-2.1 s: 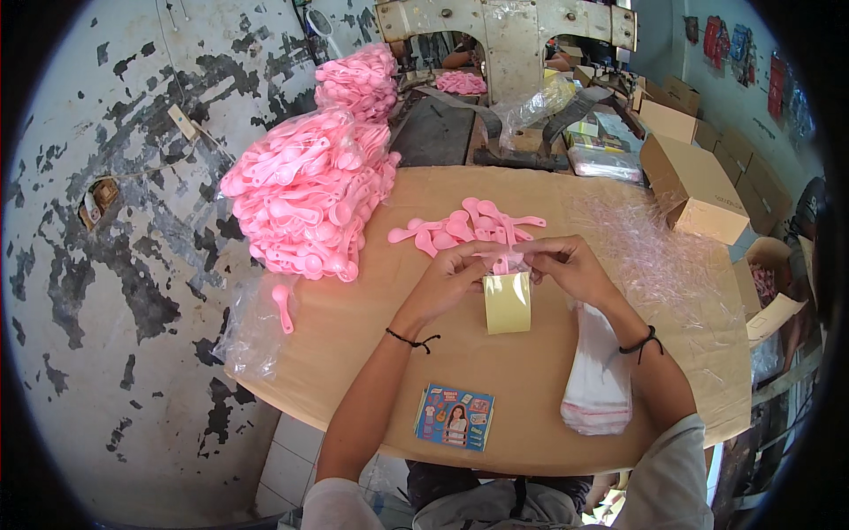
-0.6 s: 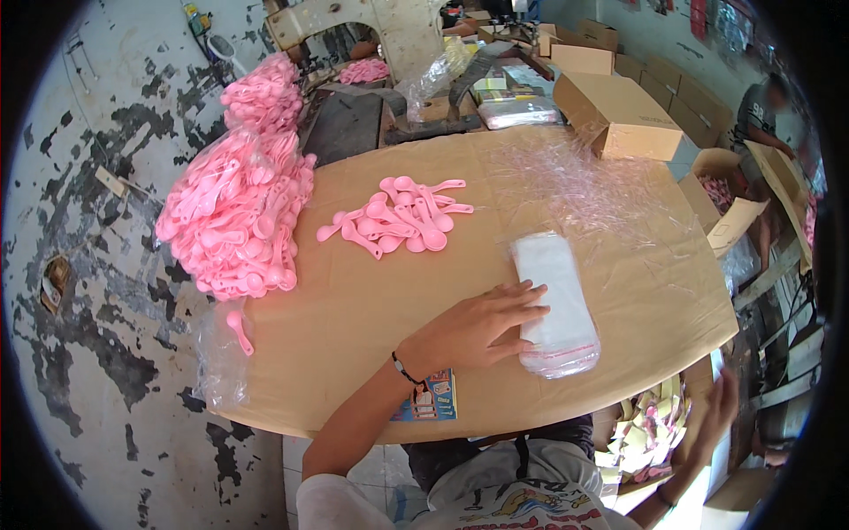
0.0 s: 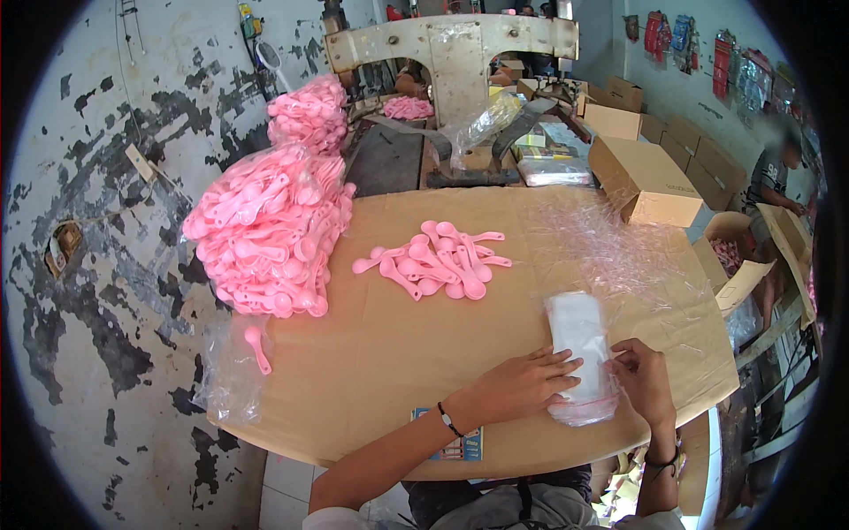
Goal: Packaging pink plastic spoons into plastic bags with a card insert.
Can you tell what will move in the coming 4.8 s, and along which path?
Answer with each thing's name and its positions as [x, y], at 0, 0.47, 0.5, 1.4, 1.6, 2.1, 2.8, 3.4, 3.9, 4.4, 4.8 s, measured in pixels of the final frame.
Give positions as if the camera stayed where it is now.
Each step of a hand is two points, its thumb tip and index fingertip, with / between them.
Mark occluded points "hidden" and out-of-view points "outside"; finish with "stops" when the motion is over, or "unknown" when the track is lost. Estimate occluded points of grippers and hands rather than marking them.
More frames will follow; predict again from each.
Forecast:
clear plastic bag: [581, 355] [606, 317] [592, 317] [398, 241] [387, 243] [395, 247] [386, 245] [444, 260] [435, 252] [415, 260] [402, 258]
blue printed card with yellow back: [454, 441] [454, 441] [454, 441] [465, 390] [478, 343] [474, 258] [478, 259] [471, 268] [459, 265] [393, 264] [373, 261]
left hand: [562, 402]/[573, 377] [570, 387]/[577, 355] [572, 377]/[576, 344] [438, 248]/[439, 240] [426, 248]/[429, 241] [418, 248]/[419, 241] [424, 258]/[424, 246] [481, 278]/[475, 255] [428, 248]/[450, 223] [454, 274]/[443, 236] [423, 255]/[405, 225]
right hand: [612, 365]/[617, 353] [627, 315]/[623, 303] [615, 311]/[610, 300] [476, 384]/[487, 380] [495, 338]/[495, 337] [488, 261]/[485, 263] [490, 259]/[482, 258] [482, 274]/[477, 273] [471, 276]/[468, 277] [475, 266]/[465, 263] [490, 276]/[485, 258]

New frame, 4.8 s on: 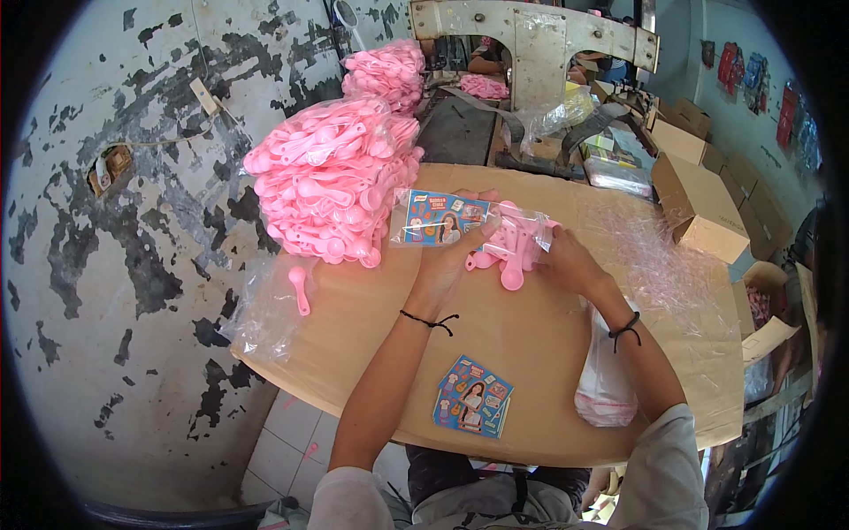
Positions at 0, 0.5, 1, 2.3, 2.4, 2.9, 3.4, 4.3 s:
clear plastic bag: [467, 224] [462, 220] [496, 241] [541, 283] [537, 287] [521, 304] [533, 282] [526, 276]
blue printed card with yellow back: [442, 219] [436, 216] [474, 240] [534, 303] [532, 307] [516, 320] [530, 302] [525, 286]
pink plastic spoon: hidden [561, 258] [517, 244] hidden hidden [535, 284] [528, 269] [529, 249]
left hand: [493, 223]/[479, 191] [480, 217]/[467, 186] [502, 231]/[506, 210] [553, 288]/[562, 277] [540, 265]/[552, 256] [533, 263]/[540, 256] [525, 244]/[535, 241] [514, 232]/[527, 229]
right hand: [543, 262]/[542, 243] [587, 255]/[582, 252] [549, 246]/[534, 239] [560, 230]/[552, 225] [555, 236]/[548, 233] [544, 253]/[542, 238] [595, 211]/[591, 210] [537, 259]/[531, 245]

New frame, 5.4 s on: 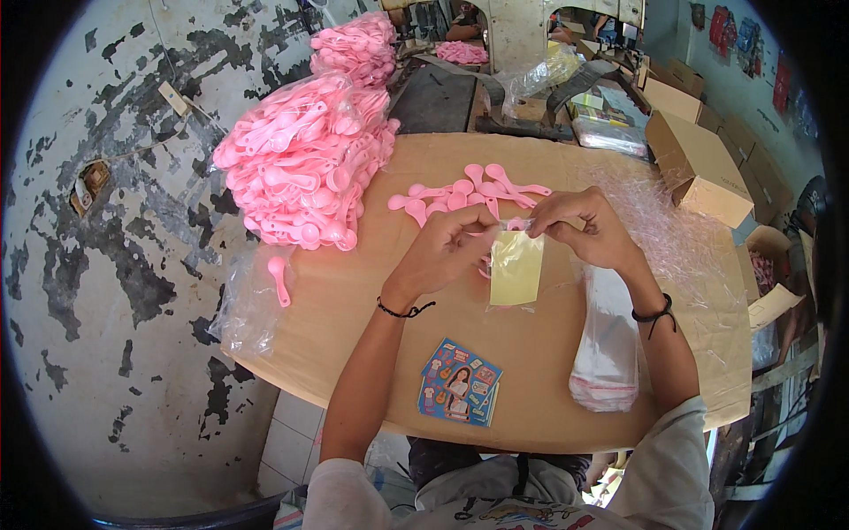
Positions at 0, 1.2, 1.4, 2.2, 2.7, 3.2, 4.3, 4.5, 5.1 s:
clear plastic bag: [606, 338] [606, 338] [606, 338] [434, 181] [420, 194] [438, 203] [471, 193] [477, 190] [481, 218]
blue printed card with yellow back: [459, 383] [459, 383] [459, 383] [459, 383] [502, 301] [528, 220] [486, 201] [494, 195] [439, 213]
left hand: [493, 241]/[493, 240] [569, 364]/[597, 345] [575, 366]/[604, 348] [445, 178]/[466, 175] [467, 189]/[474, 181] [485, 200]/[489, 196] [490, 193]/[507, 171] [480, 188]/[494, 182] [505, 230]/[496, 186]
right hand: [552, 225]/[541, 227] [630, 345]/[638, 341] [634, 342]/[638, 349] [489, 321]/[501, 298] [516, 301]/[518, 297] [535, 229]/[534, 226] [525, 216]/[518, 223] [528, 210]/[523, 215] [538, 205]/[526, 226]

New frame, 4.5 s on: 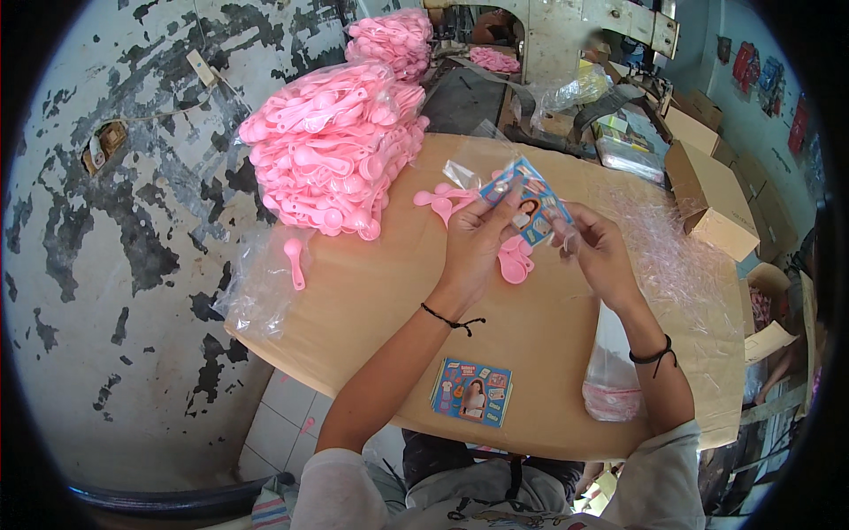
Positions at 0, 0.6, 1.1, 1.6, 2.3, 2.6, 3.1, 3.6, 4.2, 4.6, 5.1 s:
clear plastic bag: [511, 195] [515, 222] [479, 197] [480, 195] [596, 238] [557, 259] [542, 274] [538, 294] [525, 311] [535, 296] [544, 283]
blue printed card with yellow back: [527, 201] [477, 211] [443, 191] [446, 191] [591, 247] [553, 284] [536, 302] [532, 315] [519, 327] [529, 316] [539, 307]
pink plastic spoon: hidden hidden hidden [581, 206] [589, 243] [560, 241] [548, 269] [548, 284] [542, 293] [548, 283] [553, 267]
left hand: [514, 193]/[527, 189] [536, 237]/[530, 193] [476, 188]/[467, 163] [479, 192]/[464, 162] [555, 238]/[548, 191] [571, 265]/[574, 242] [534, 227]/[539, 217] [536, 245]/[553, 238] [532, 258]/[544, 257] [535, 250]/[546, 238] [547, 251]/[552, 247]
right hand: [556, 219]/[549, 224] [568, 216]/[553, 234] [532, 237]/[529, 226] [597, 210]/[591, 212] [606, 213]/[612, 219] [589, 188]/[588, 180] [570, 221]/[565, 204] [554, 242]/[551, 226] [547, 254]/[547, 244] [562, 226]/[566, 220] [691, 192]/[688, 179]

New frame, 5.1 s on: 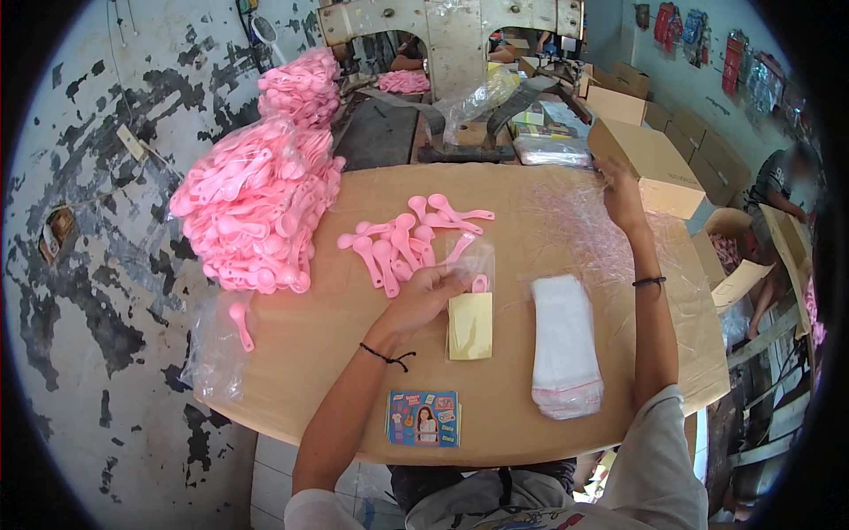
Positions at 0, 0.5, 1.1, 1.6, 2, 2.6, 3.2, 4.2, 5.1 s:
clear plastic bag: [471, 302] [456, 288] [451, 292] [455, 293] [455, 303] [645, 446] hidden hidden hidden
blue printed card with yellow back: [470, 326] [457, 302] [451, 300] [455, 298] [454, 309] [644, 453] hidden hidden hidden
pink plastic spoon: [479, 284] [463, 258] [457, 258] [461, 259] hidden hidden hidden hidden hidden
clear plastic bag: [565, 346] [565, 346] [565, 346] [565, 346] [565, 346] [565, 346] [565, 346] [513, 264] [381, 236]
left hand: [467, 270]/[476, 264] [438, 246]/[455, 243] [443, 253]/[456, 239] [430, 265]/[448, 258] [441, 274]/[434, 267] [502, 327]/[514, 303] [532, 383]/[549, 349] [522, 313]/[539, 285] [405, 230]/[411, 223]
right hand: [613, 171]/[607, 159] [463, 266]/[460, 256] [468, 252]/[457, 247] [488, 262]/[467, 259] [491, 255]/[472, 254] [656, 431]/[658, 422] [595, 354]/[602, 339] [557, 275]/[555, 283] [445, 396]/[448, 382]

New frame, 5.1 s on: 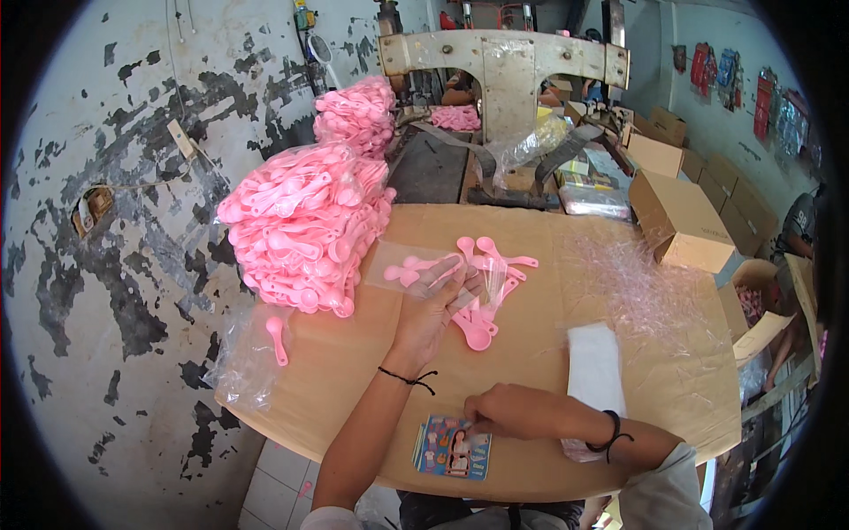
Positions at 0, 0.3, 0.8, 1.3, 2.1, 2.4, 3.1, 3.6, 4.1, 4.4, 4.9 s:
clear plastic bag: [435, 273] [413, 268] [417, 280] [413, 275] [417, 275] [443, 266] [485, 294] [421, 270] [429, 272] [429, 273] [463, 286]
blue printed card with yellow back: [456, 448] [523, 305] [514, 285] [521, 280] [510, 298] [510, 309] [483, 295] [388, 269] [398, 268] [398, 270] [429, 283]
pink plastic spoon: hidden hidden hidden hidden hidden hidden hidden hidden [491, 329] [500, 313] [493, 285]
left hand: [458, 269]/[463, 262] [458, 265]/[457, 259] [462, 268]/[460, 263] [462, 269]/[462, 259] [471, 272]/[473, 265] [495, 295]/[498, 289] [462, 266]/[478, 239] [434, 265]/[431, 236] [438, 269]/[434, 240] [433, 266]/[430, 239] [450, 273]/[451, 251]
right hand: [474, 431]/[478, 418] [538, 316]/[535, 311] [529, 290]/[524, 281] [534, 283]/[528, 278] [526, 300]/[525, 298] [521, 310]/[518, 307] [502, 305]/[497, 304] [495, 303]/[473, 282] [512, 323]/[506, 314] [532, 306]/[525, 302] [529, 283]/[520, 271]

